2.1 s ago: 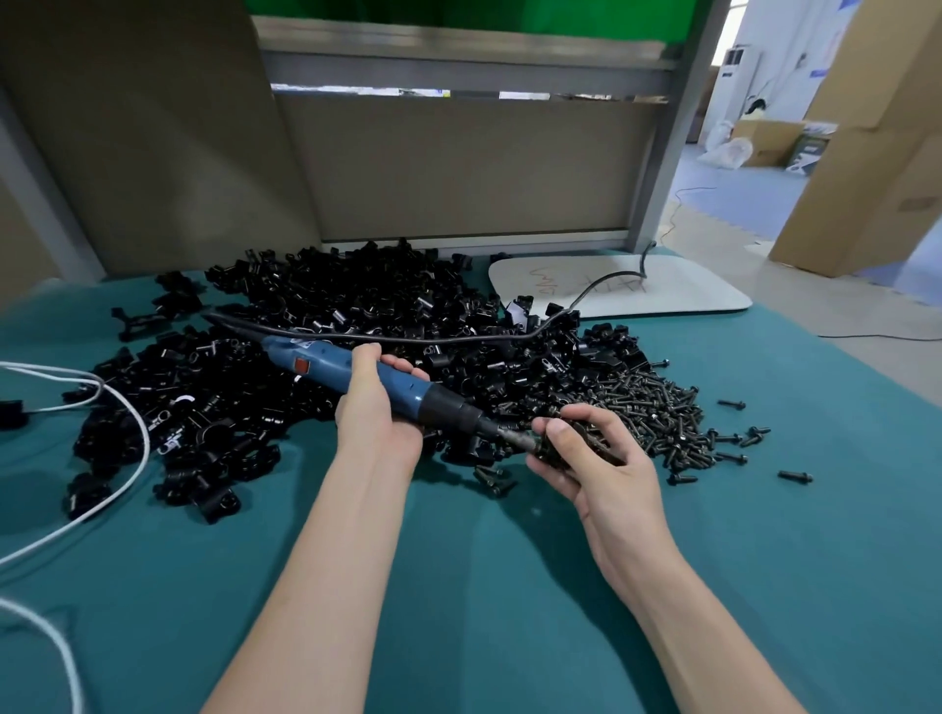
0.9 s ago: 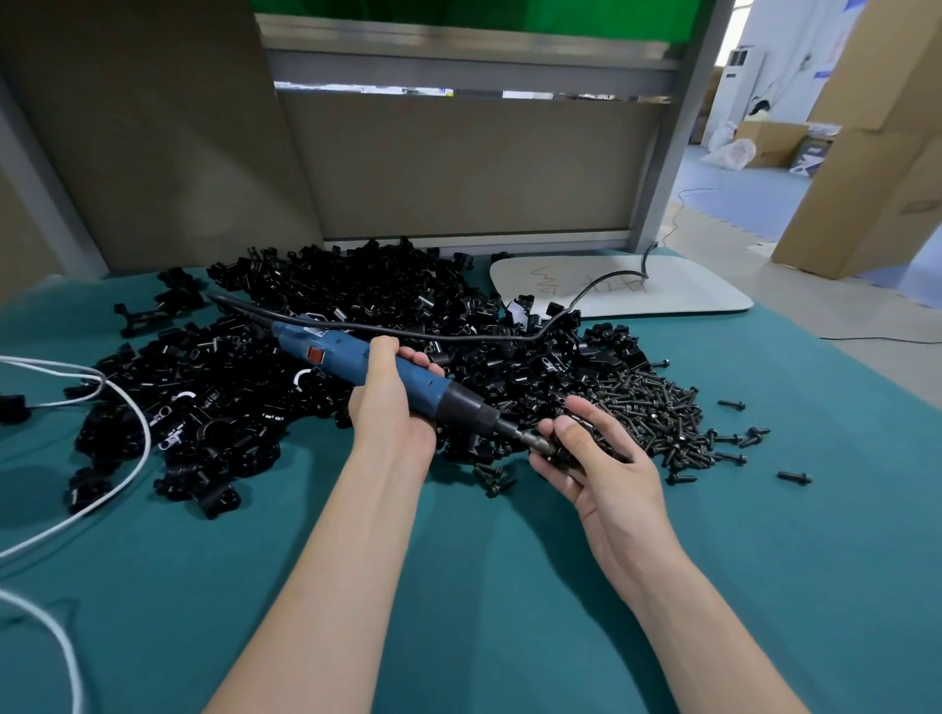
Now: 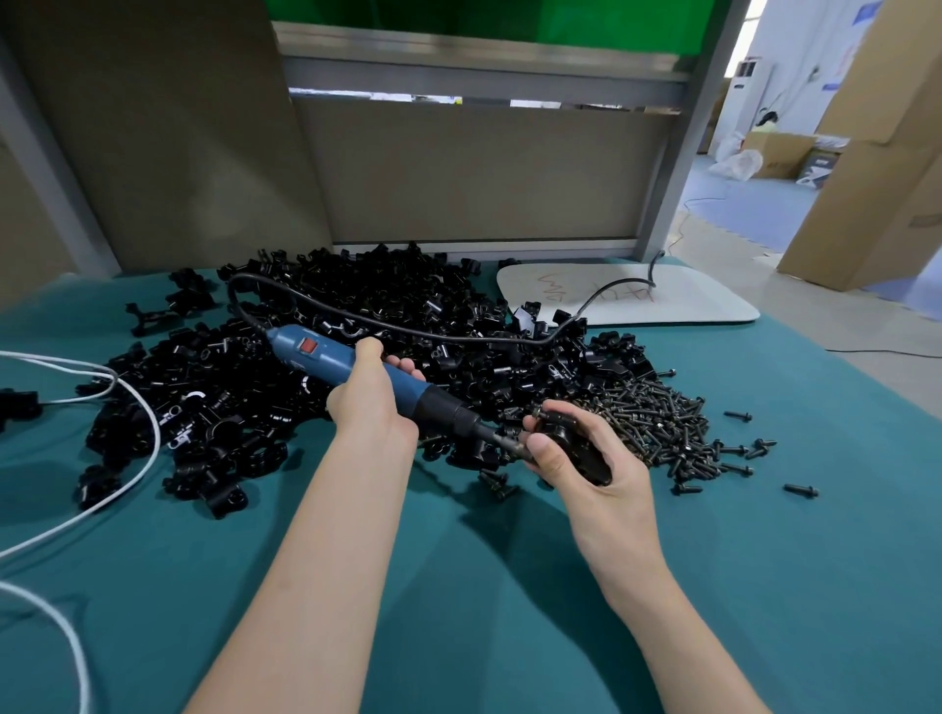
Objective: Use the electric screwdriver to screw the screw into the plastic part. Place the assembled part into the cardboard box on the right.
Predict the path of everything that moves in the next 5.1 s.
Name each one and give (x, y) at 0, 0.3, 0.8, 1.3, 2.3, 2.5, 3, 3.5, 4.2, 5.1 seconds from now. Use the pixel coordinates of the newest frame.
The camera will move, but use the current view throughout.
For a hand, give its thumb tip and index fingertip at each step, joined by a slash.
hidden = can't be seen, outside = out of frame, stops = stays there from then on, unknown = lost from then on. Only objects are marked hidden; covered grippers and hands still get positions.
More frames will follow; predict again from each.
blue electric screwdriver: (391, 384) (380, 374) (386, 378) (390, 383) (390, 386) (380, 390) (360, 436) (351, 464) stops
black plastic clamp assembly: (570, 443) (603, 440) (578, 453) (574, 452) (568, 453) (558, 457) (578, 486) (591, 549) outside hidden
left hand: (388, 346)/(387, 360) (365, 327)/(368, 343) (374, 335)/(378, 352) (377, 339)/(380, 356) (379, 346)/(374, 361) (350, 341)/(353, 360) (337, 413)/(321, 402) (555, 516)/(570, 496) outside (259, 445)/(232, 427)
right hand: (535, 441)/(540, 409) (569, 438)/(578, 402) (538, 452)/(543, 416) (538, 451)/(539, 416) (529, 452)/(533, 421) (531, 451)/(523, 422) (563, 463)/(549, 449) (608, 497)/(566, 503) outside (469, 446)/(494, 396)

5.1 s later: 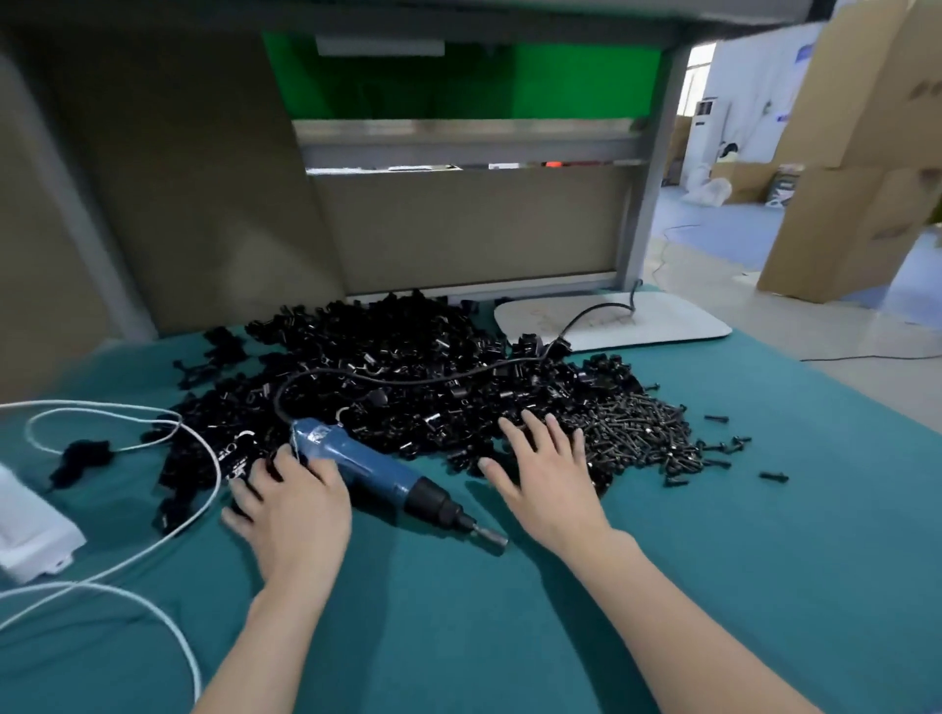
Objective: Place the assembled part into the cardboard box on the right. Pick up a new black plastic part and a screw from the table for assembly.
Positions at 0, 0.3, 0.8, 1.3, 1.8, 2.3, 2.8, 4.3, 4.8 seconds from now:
black plastic clamp body: hidden (511, 458) (522, 440) (519, 454) (520, 436) (501, 435) (500, 444) (462, 450) (456, 443)
black curved clamp cap: hidden hidden hidden hidden (248, 470) (223, 481) (225, 465) (398, 438) (437, 443)
left hand: (309, 468)/(283, 456) (311, 489)/(300, 478) (296, 501)/(286, 477) (300, 492)/(279, 477) (249, 460)/(249, 443) (222, 481)/(205, 463) (222, 458)/(215, 445) (404, 444)/(388, 431) (438, 455)/(430, 450)
right hand: (486, 457)/(502, 414) (488, 455)/(486, 444) (498, 445)/(498, 427) (507, 445)/(493, 434) (510, 425)/(508, 395) (491, 426)/(478, 420) (484, 434)/(478, 426) (451, 442)/(432, 439) (454, 441)/(438, 419)

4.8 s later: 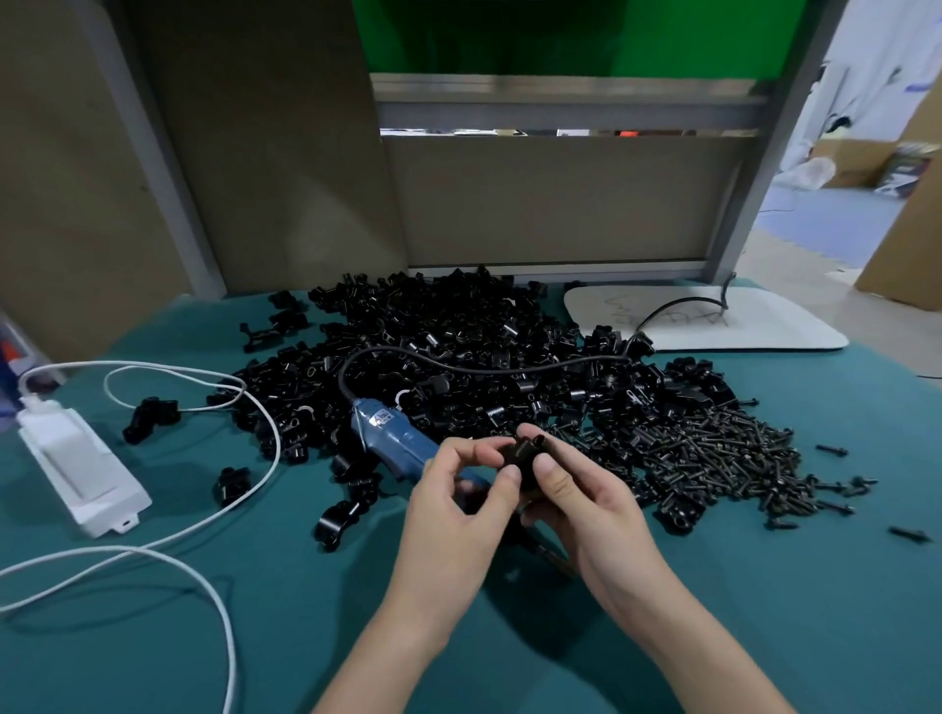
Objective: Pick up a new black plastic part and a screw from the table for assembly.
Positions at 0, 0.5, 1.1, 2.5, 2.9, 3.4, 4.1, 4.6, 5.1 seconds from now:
black plastic clamp body: (536, 459) (537, 489) (543, 459) (536, 464) (544, 465) (681, 420) (813, 451) (641, 439) (615, 449)
black curved clamp cap: (514, 456) (510, 478) (523, 456) (515, 464) (523, 462) (671, 412) (800, 437) (626, 431) (594, 442)
dark metal screw: hidden hidden hidden hidden hidden hidden hidden (605, 405) (588, 416)
left hand: (512, 468)/(506, 465) (498, 446)/(512, 465) (534, 467)/(528, 447) (540, 485)/(538, 481) (546, 492)/(548, 477) (544, 461)/(553, 445) (683, 437)/(672, 423) (584, 396)/(620, 394) (578, 415)/(589, 414)
right hand: (535, 459)/(514, 427) (503, 496)/(498, 441) (543, 448)/(524, 425) (548, 474)/(517, 437) (544, 455)/(517, 439) (697, 406)/(662, 396) (836, 433)/(797, 409) (640, 420)/(618, 411) (604, 429)/(587, 414)

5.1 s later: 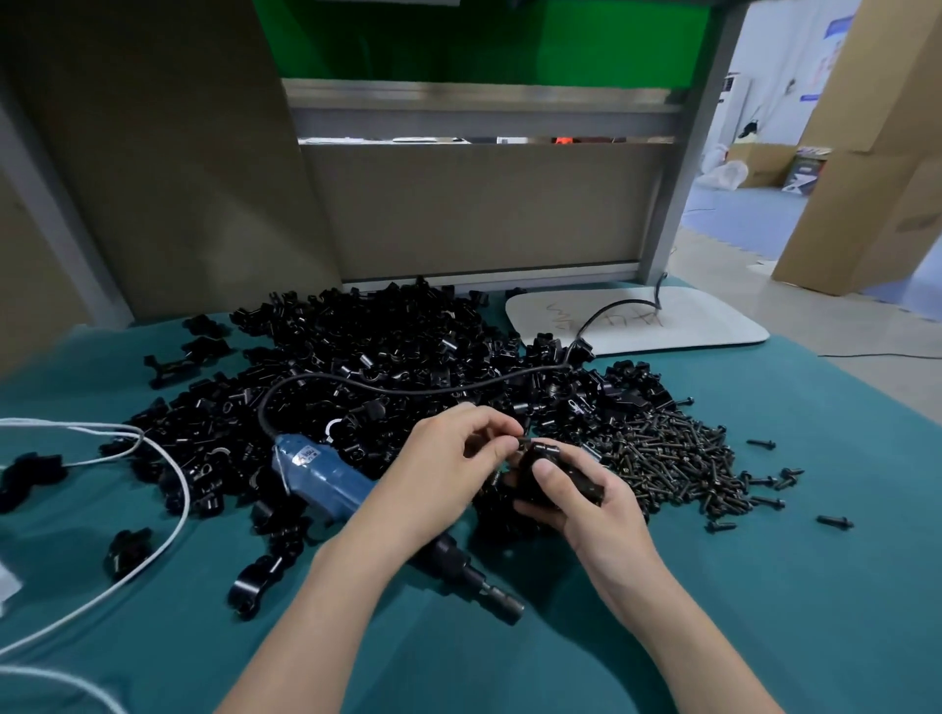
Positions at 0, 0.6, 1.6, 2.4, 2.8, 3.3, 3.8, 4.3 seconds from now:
black plastic clamp body: (553, 471) (555, 481) (554, 482) (554, 483) (561, 479) (799, 478) (746, 462) (600, 491)
black curved clamp cap: (531, 465) (529, 474) (527, 475) (528, 476) (544, 474) (787, 462) (733, 450) (586, 483)
dark metal screw: (525, 437) (533, 453) (524, 456) (529, 454) (549, 450) (817, 450) (758, 431) hidden
dark metal screw: hidden hidden hidden hidden hidden hidden (656, 448) (570, 493)
left hand: (515, 437)/(526, 436) (524, 444)/(516, 454) (515, 451)/(517, 467) (516, 448)/(517, 455) (537, 450)/(537, 448) (679, 477)/(679, 454) (653, 450)/(665, 437) (564, 492)/(578, 470)
right hand: (540, 453)/(525, 435) (532, 463)/(519, 443) (530, 470)/(518, 448) (530, 464)/(516, 446) (558, 460)/(527, 446) (827, 458)/(788, 443) (769, 444)/(722, 431) (606, 471)/(569, 465)

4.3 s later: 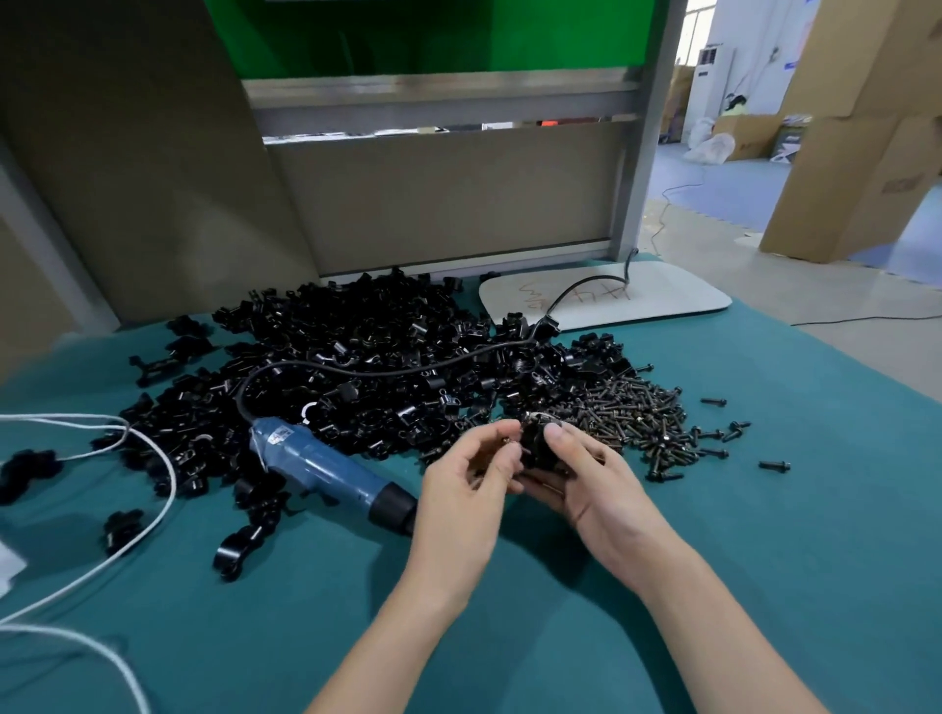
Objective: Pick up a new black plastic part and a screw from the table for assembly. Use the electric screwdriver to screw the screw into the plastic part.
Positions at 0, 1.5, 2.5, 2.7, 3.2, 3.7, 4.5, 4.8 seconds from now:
blue electric screwdriver: (353, 484) (353, 484) (353, 484) (353, 484) (353, 484) (357, 488) (430, 391) (395, 391)
black plastic clamp body: (545, 446) (534, 460) (526, 469) (525, 467) (528, 469) (544, 456) (556, 437) (564, 426)
black curved clamp cap: (531, 440) (518, 456) (507, 466) (506, 463) (510, 465) (530, 451) (545, 430) (552, 420)
dark metal screw: (517, 449) (508, 473) (500, 486) hidden hidden hidden hidden hidden
left hand: (512, 449)/(522, 428) (511, 477)/(511, 476) (504, 487)/(501, 481) (510, 471)/(500, 476) (507, 478)/(501, 468) (325, 437)/(282, 449) (425, 329)/(418, 342) (371, 334)/(376, 356)
right hand: (547, 427)/(518, 425) (524, 446)/(504, 436) (516, 455)/(496, 442) (518, 453)/(499, 435) (515, 451)/(498, 439) (542, 439)/(520, 437) (558, 416)/(536, 415) (565, 410)/(547, 408)

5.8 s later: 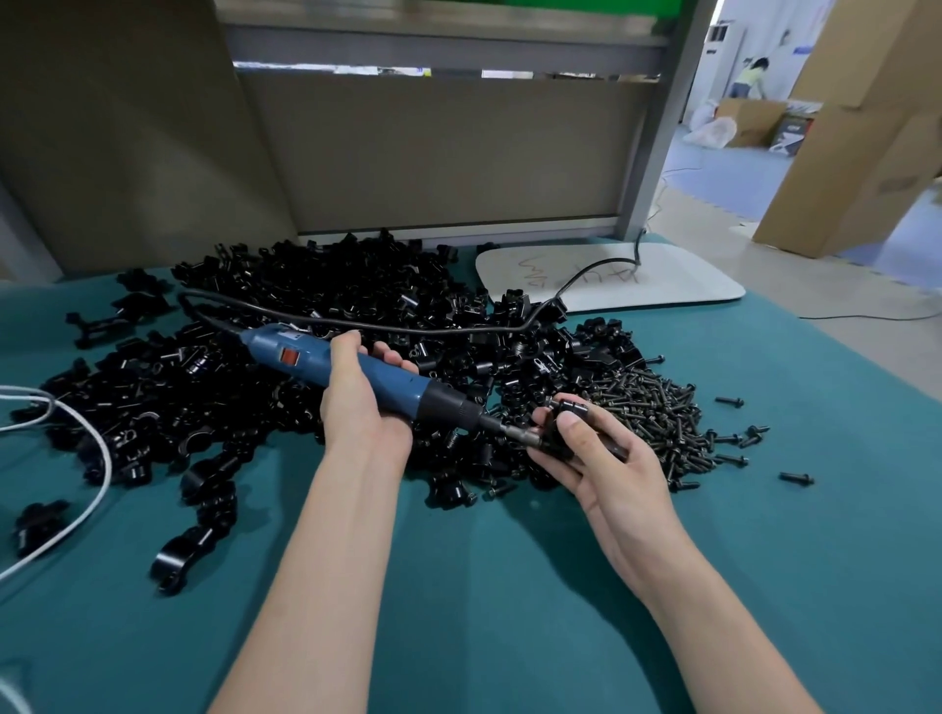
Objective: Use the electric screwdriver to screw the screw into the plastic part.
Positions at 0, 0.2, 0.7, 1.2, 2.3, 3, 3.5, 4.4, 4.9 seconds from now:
blue electric screwdriver: (389, 384) (389, 389) (397, 384) (398, 385) (373, 379) (377, 384) (379, 384) (383, 390) (356, 384)
left hand: (373, 327)/(372, 347) (376, 334)/(372, 352) (384, 326)/(383, 348) (395, 338)/(386, 352) (352, 330)/(349, 350) (356, 337)/(354, 353) (362, 341)/(357, 355) (368, 350)/(358, 361) (312, 347)/(313, 356)
right hand: (567, 416)/(552, 397) (567, 417)/(550, 403) (569, 418)/(554, 405) (569, 418)/(552, 406) (550, 426)/(536, 399) (543, 428)/(530, 401) (544, 429)/(531, 402) (536, 434)/(531, 407) (555, 417)/(539, 399)

